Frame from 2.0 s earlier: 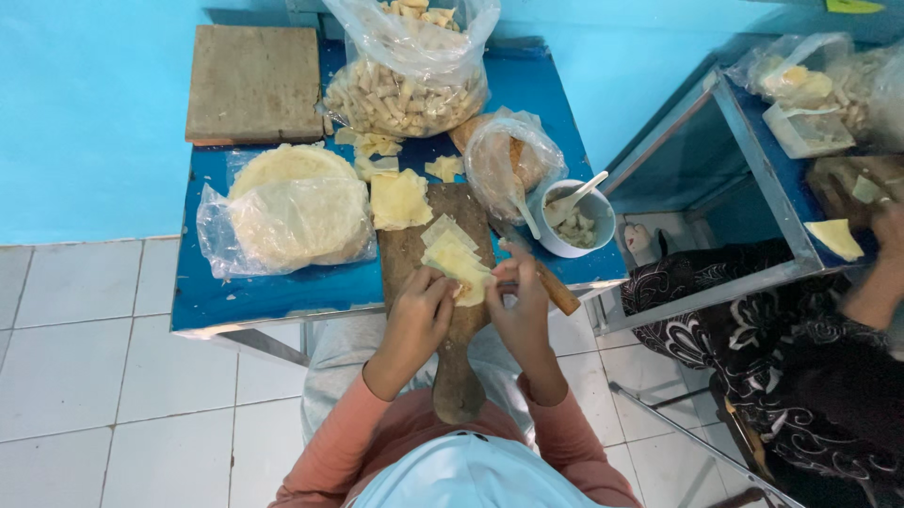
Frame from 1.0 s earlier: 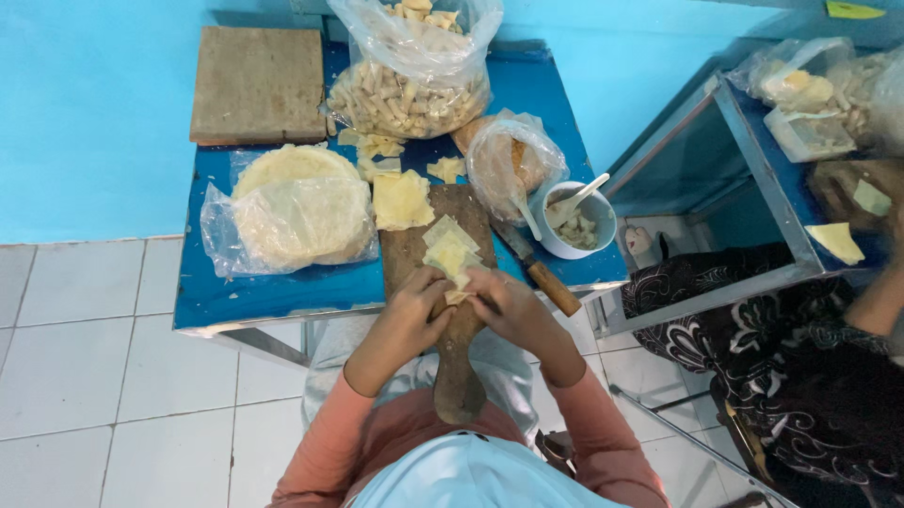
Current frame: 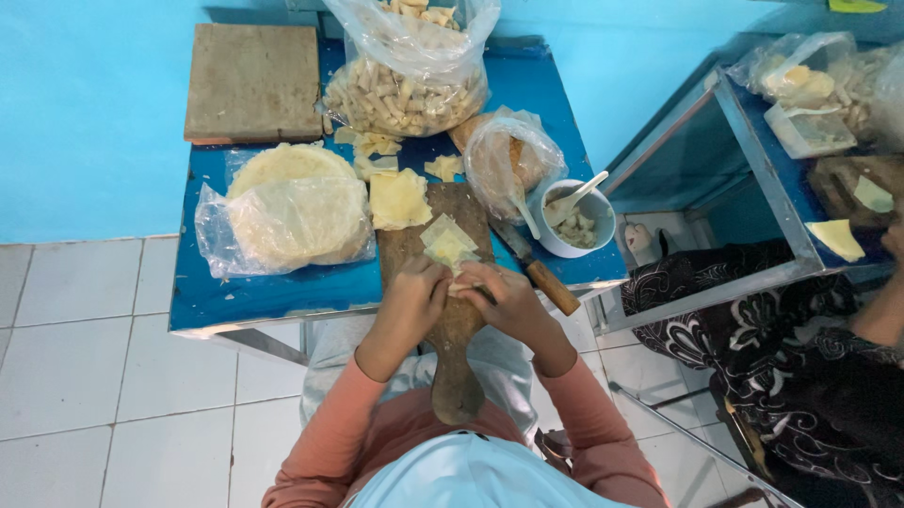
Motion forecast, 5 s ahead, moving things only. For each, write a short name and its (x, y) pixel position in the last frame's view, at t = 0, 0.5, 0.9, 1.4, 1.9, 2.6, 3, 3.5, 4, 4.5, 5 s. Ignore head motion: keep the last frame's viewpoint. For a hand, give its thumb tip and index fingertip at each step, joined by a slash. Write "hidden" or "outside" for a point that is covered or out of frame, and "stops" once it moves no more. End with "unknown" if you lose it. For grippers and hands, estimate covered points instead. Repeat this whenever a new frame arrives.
thin pale pastry wrapper: (459, 285) (457, 282) (456, 275) (449, 258) (458, 252) (452, 1) hidden hidden hidden hidden hidden
white plastic filling spoon: (521, 203) (521, 203) (521, 203) (521, 203) (521, 203) (521, 203) (521, 193) (521, 180) (520, 167) (526, 178) (524, 175)
left hand: (446, 281)/(448, 275) (444, 285)/(447, 275) (442, 273)/(442, 269) (442, 262)/(440, 251) (461, 260)/(445, 228) (417, 265)/(401, 238) (429, 280)/(413, 263) (434, 287)/(417, 270) (439, 279)/(429, 268) (432, 273)/(430, 266) (431, 276)/(429, 263)
right hand: (462, 294)/(465, 264) (463, 276)/(457, 246) (461, 276)/(457, 250) (455, 265)/(452, 243) (475, 253)/(486, 209) (521, 69)/(554, 14) (523, 198)/(534, 165) (521, 207)/(527, 162) (520, 171)/(528, 136) (532, 162)/(547, 131) (543, 155)/(559, 127)

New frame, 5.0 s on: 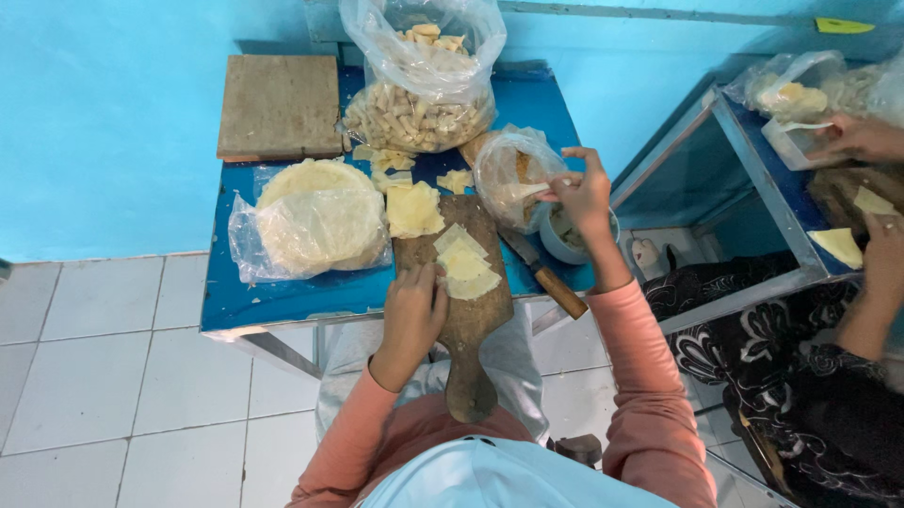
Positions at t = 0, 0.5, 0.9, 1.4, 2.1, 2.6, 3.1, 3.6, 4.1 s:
white plastic filling spoon: (531, 189) (559, 203) (493, 267) (484, 282) (534, 215) stops
left hand: (442, 285)/(440, 273) (441, 283)/(439, 271) (445, 278)/(440, 268) (448, 275)/(442, 263) (455, 287)/(459, 276) (462, 288)/(463, 281) (462, 288)/(464, 275) (462, 286)/(463, 272) (462, 296)/(464, 279)
right hand: (549, 170)/(563, 144) (593, 194)/(612, 170) (525, 263)/(542, 242) (512, 298)/(510, 298) (490, 285)/(504, 245) (482, 283)/(500, 242) (488, 276)/(507, 244) (472, 289)/(482, 267) (480, 294)/(478, 267)

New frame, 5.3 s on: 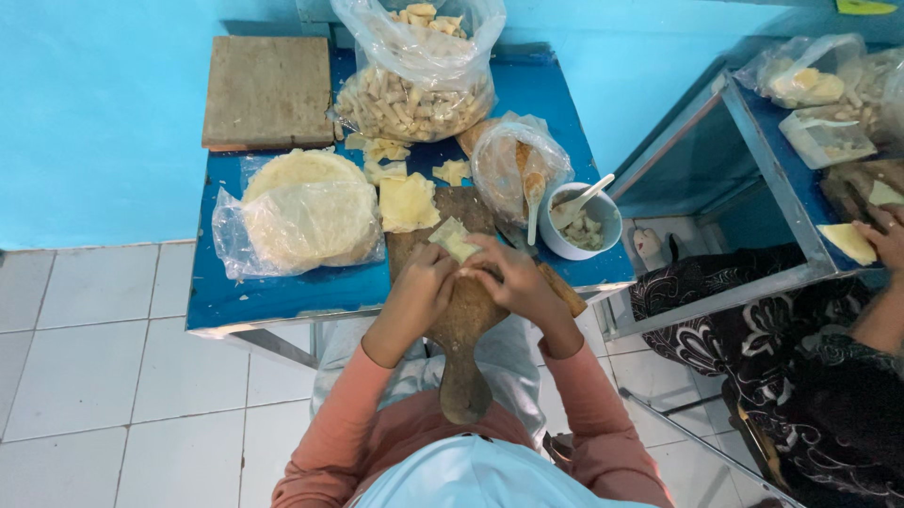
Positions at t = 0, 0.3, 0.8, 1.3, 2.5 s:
thin pale pastry wrapper: (462, 271) (461, 262) (456, 251) (460, 235) (469, 29)
left hand: (452, 277)/(455, 268) (450, 268)/(451, 261) (450, 260)/(448, 254) (450, 245)/(443, 220) (454, 282)/(455, 272)
right hand: (469, 275)/(467, 238) (471, 264)/(464, 232) (465, 258)/(458, 235) (471, 238)/(481, 211) (546, 87)/(566, 23)

